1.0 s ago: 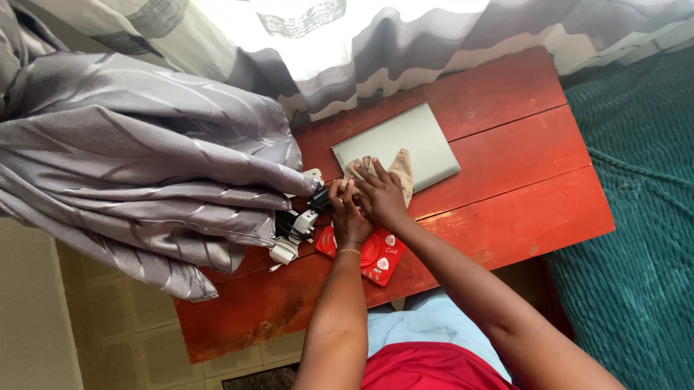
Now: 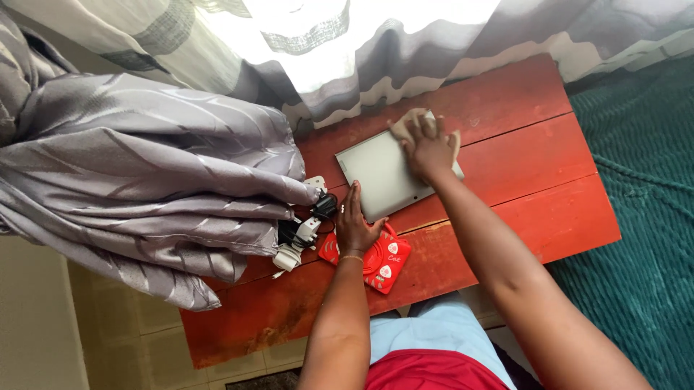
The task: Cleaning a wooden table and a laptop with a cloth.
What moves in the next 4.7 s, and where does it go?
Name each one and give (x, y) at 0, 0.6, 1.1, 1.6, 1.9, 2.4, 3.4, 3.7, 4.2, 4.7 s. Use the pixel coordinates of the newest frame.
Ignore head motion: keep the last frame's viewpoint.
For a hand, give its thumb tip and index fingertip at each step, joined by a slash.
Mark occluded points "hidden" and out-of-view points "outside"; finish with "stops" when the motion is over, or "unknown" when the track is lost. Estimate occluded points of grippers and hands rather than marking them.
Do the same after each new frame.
silver laptop: (398, 166) (398, 166) (398, 166) (398, 166) (398, 166) (398, 166) (401, 168) (411, 165) (427, 150) (447, 122)
beige cloth: (421, 131) (446, 155) (379, 186) (415, 151) (414, 157) (404, 166) (439, 141) (410, 146) (442, 125) (464, 85)
left hand: (385, 219)/(356, 182) (386, 218)/(355, 180) (374, 208)/(349, 182) (387, 217)/(346, 180) (387, 217)/(348, 179) (386, 218)/(349, 181) (367, 173)/(348, 168) (379, 163)/(373, 151) (432, 148)/(406, 114) (464, 134)/(430, 78)
right hand: (402, 144)/(407, 121) (419, 159)/(441, 139) (364, 200)/(369, 176) (407, 167)/(413, 137) (400, 171)/(413, 145) (395, 189)/(396, 160) (429, 158)/(441, 138) (402, 160)/(404, 135) (441, 127)/(444, 124) (470, 91)/(463, 73)

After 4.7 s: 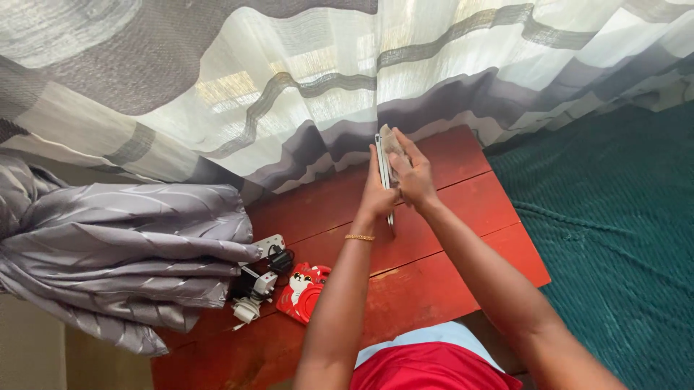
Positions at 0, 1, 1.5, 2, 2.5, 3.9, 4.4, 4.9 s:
silver laptop: (385, 178) (392, 178) (395, 184) (396, 195) (394, 190) (393, 209) (404, 186) (390, 194)
beige cloth: (394, 147) (391, 134) (395, 150) (399, 171) (417, 214) (414, 202) (442, 157) (450, 181)
left hand: (403, 186)/(371, 140) (411, 184)/(384, 139) (418, 190)/(396, 147) (380, 160)/(398, 147) (384, 157)/(384, 142) (395, 200)/(393, 195) (393, 182)/(390, 169) (372, 199)/(369, 184)
right hand: (398, 152)/(393, 137) (381, 145)/(389, 122) (382, 161)/(395, 135) (386, 180)/(396, 156) (406, 224)/(407, 184) (406, 187)/(402, 181) (434, 134)/(420, 141) (433, 165)/(425, 178)

